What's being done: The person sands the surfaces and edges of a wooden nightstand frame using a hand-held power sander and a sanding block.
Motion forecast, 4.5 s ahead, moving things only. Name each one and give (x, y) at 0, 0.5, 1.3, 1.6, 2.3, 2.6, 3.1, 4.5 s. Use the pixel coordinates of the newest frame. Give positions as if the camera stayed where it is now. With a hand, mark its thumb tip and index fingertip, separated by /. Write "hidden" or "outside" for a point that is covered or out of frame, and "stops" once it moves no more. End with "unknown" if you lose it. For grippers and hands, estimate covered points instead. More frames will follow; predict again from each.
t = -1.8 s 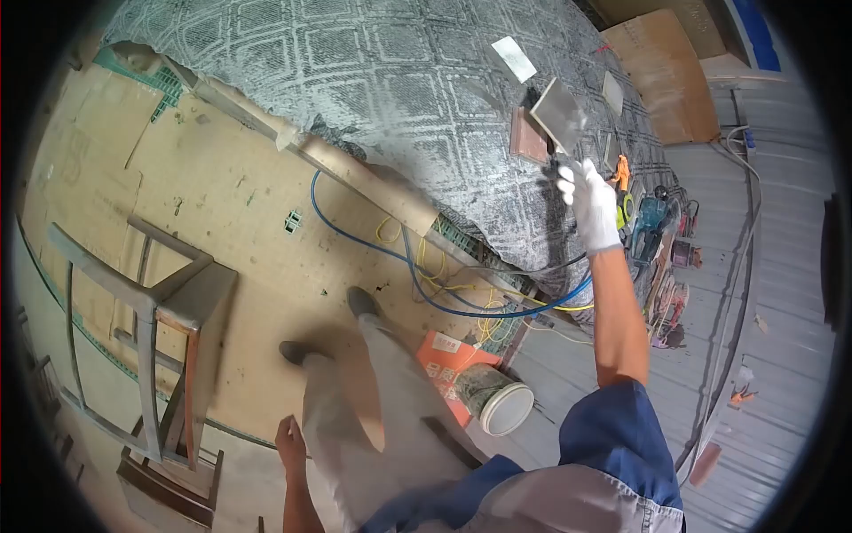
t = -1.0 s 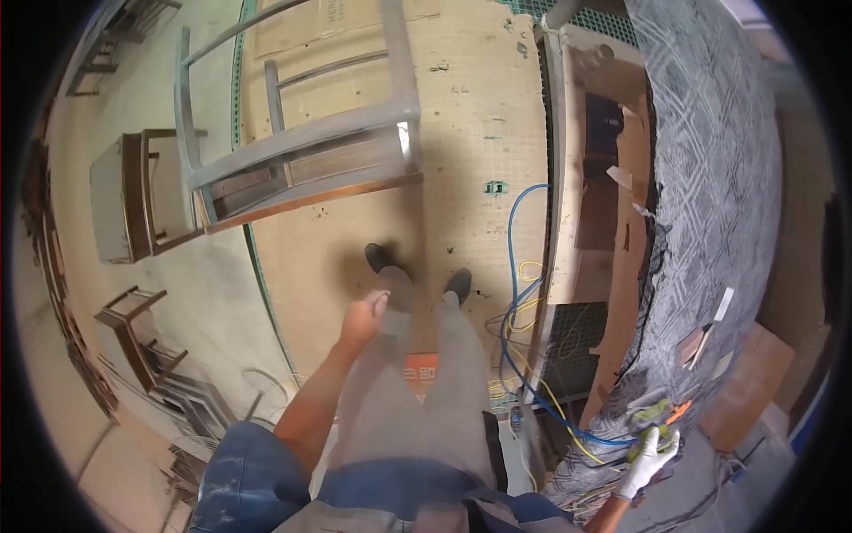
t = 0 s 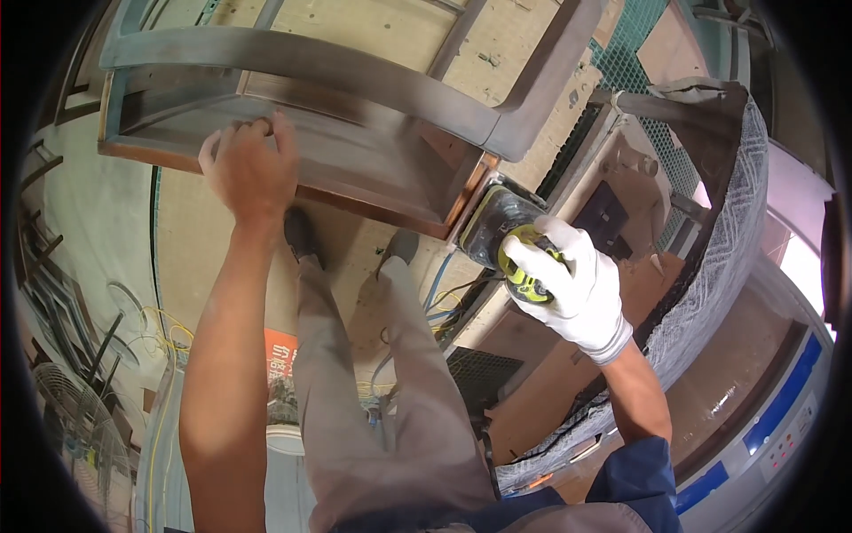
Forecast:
green and black power sander: (516, 243) (497, 213) (502, 231) (514, 226) (510, 239) (508, 229) (528, 215) (557, 218)
left hand: (277, 113)/(271, 132) (270, 117)/(264, 130) (269, 121)/(265, 132) (270, 118)/(265, 131) (275, 108)/(268, 124) (299, 106)/(268, 131) (269, 108)/(259, 128) (260, 124)/(256, 139)
right hand: (519, 285)/(501, 246) (516, 267)/(489, 221) (521, 282)/(500, 251) (525, 275)/(506, 243) (525, 273)/(510, 246) (526, 260)/(506, 232) (534, 248)/(516, 217) (530, 293)/(520, 242)

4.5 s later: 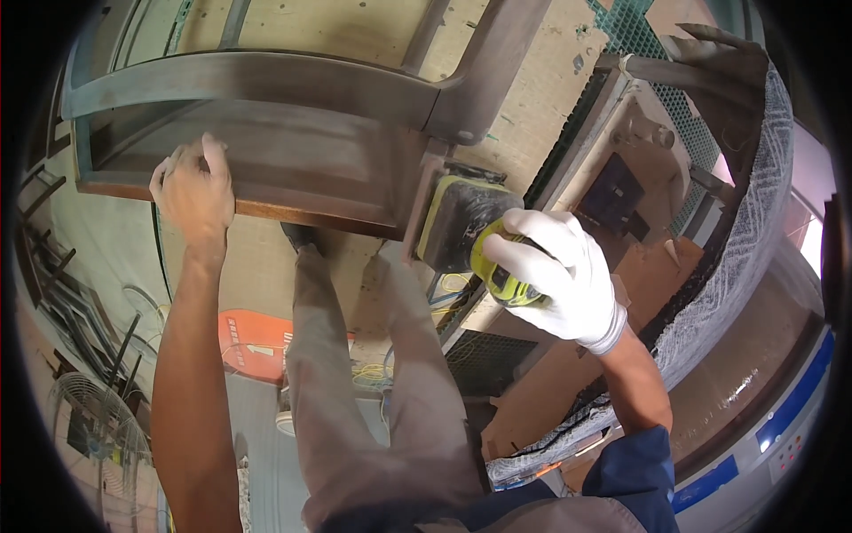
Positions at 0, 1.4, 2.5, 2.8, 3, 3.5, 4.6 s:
green and black power sander: (482, 237) (351, 285) (457, 297) (323, 281) (219, 247) (226, 260) (67, 244)
left hand: (210, 138)/(215, 151) (188, 193)/(184, 156) (180, 185)/(179, 150) (177, 184)/(180, 154) (177, 183)/(182, 153) (170, 180)/(166, 124) (98, 277)/(99, 253)
right hand: (503, 300)/(482, 245) (334, 304)/(385, 281) (435, 306)/(498, 294) (304, 305)/(313, 270) (199, 299)/(180, 248) (224, 289)/(216, 244) (74, 273)/(57, 242)

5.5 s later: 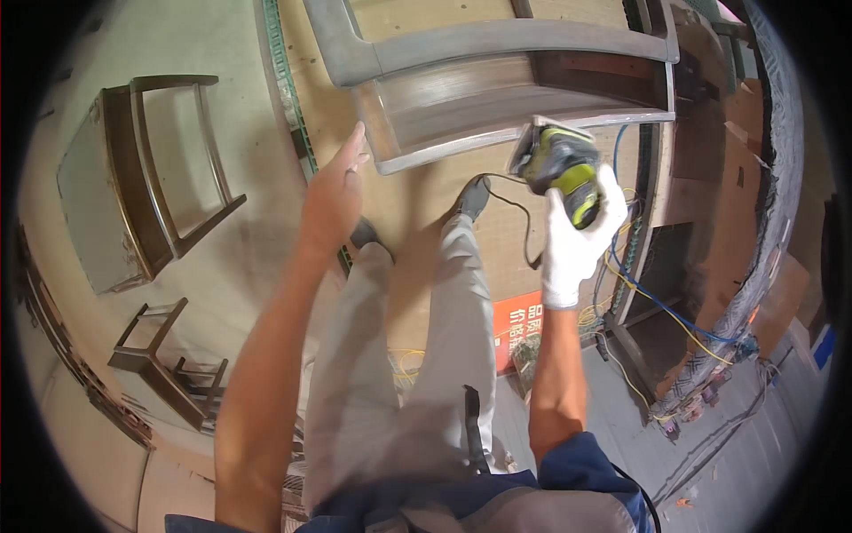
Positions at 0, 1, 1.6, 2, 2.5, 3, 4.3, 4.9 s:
green and black power sander: (562, 168) (594, 158) (697, 147) (659, 153) (441, 199) (419, 152) (415, 150) (413, 87)
left hand: (348, 167)/(352, 124) (420, 149)/(339, 157) (376, 166)/(322, 171) (350, 175)/(324, 182) (306, 154)/(324, 179) (383, 195)/(373, 170) (395, 208)/(391, 175) (391, 195)/(384, 155)
right hand: (553, 193)/(596, 169) (577, 186)/(610, 165) (688, 161)/(715, 151) (649, 180)/(664, 151) (437, 254)/(404, 223) (450, 180)/(381, 163) (455, 153)/(380, 165) (478, 122)/(384, 109)

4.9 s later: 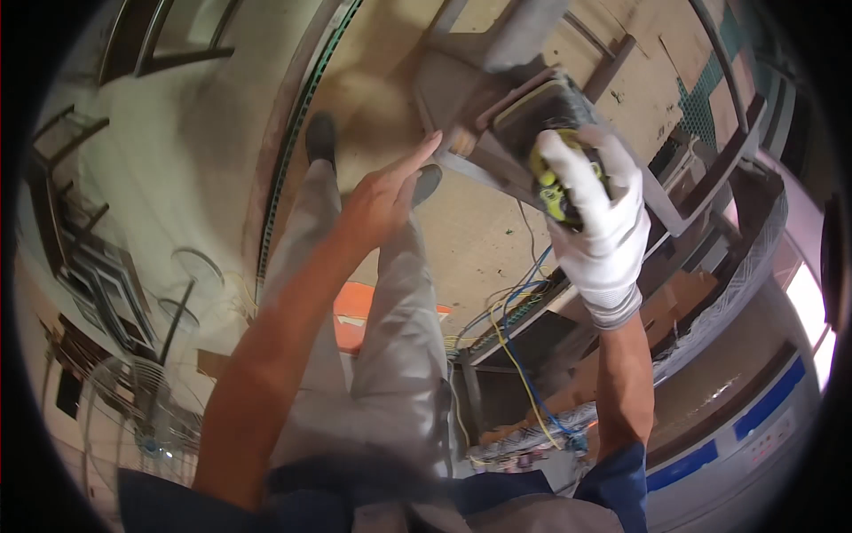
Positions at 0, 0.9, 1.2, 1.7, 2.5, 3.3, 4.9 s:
green and black power sander: (551, 140) (543, 136) (543, 143) (534, 134) (481, 183) (532, 157) (600, 420)
left hand: (415, 175)/(435, 136) (404, 178)/(438, 132) (410, 180)/(436, 137) (413, 176)/(438, 134) (453, 259)/(459, 181) (487, 243)/(497, 155) (496, 267)/(486, 246)
right hand: (557, 198)/(533, 145) (563, 181)/(525, 132) (562, 189)/(528, 136) (553, 183)/(509, 132) (503, 219)/(441, 178) (536, 191)/(495, 146) (594, 417)/(607, 420)

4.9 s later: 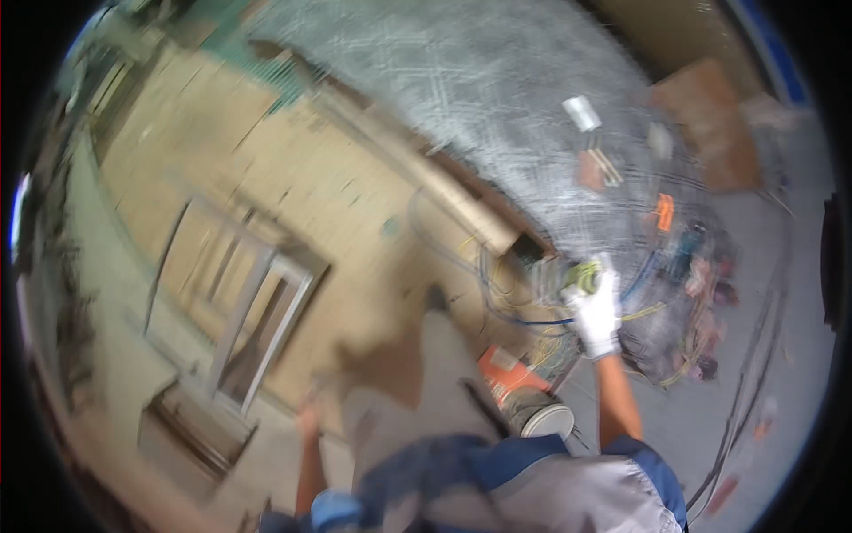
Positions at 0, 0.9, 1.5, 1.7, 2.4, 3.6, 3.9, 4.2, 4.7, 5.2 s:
green and black power sander: (570, 278) (640, 221) (640, 221) (640, 221) hidden hidden hidden hidden hidden hidden
reddish-brown sanding block: (588, 171) (588, 171) (585, 160) (575, 153) (295, 438) (238, 289) (228, 270) (222, 269) (232, 269) (231, 265)
left hand: (292, 405)/(293, 398) (367, 410)/(367, 409) (383, 395)/(380, 392) (379, 407)/(376, 405) (299, 427)/(300, 410) (220, 287)/(230, 291) (212, 288)/(221, 293) stops
right hand: (560, 288)/(590, 254) (594, 195)/(602, 186) (572, 158)/(588, 165) (570, 158)/(580, 169) (303, 428)/(305, 425) (234, 305)/(259, 288) (226, 290)/(247, 275) (223, 299)/(246, 280) (231, 280)/(258, 263) (226, 273)/(256, 257)

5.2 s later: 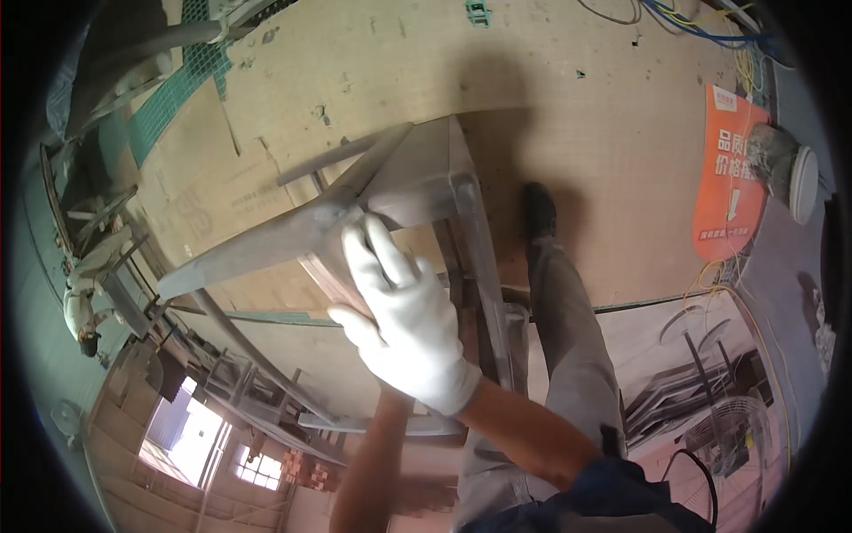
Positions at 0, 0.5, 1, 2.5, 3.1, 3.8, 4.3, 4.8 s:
reddish-brown sanding block: (338, 264) (332, 287) (380, 337) (442, 416) (440, 429) (432, 434) (426, 427) (404, 383)
left hand: (357, 320)/(377, 303) (367, 316)/(386, 300) (371, 310)/(389, 296) (423, 396)/(419, 393) (408, 395)/(402, 395) (411, 391)/(402, 388) (411, 390)/(403, 383) (416, 397)/(415, 391)
right hand: (326, 309)/(339, 228) (340, 310)/(335, 251) (374, 348)/(378, 292) (441, 429)/(453, 398) (440, 445)/(447, 423) (432, 442)/(444, 424) (422, 428)/(441, 410) (397, 382)/(407, 366)

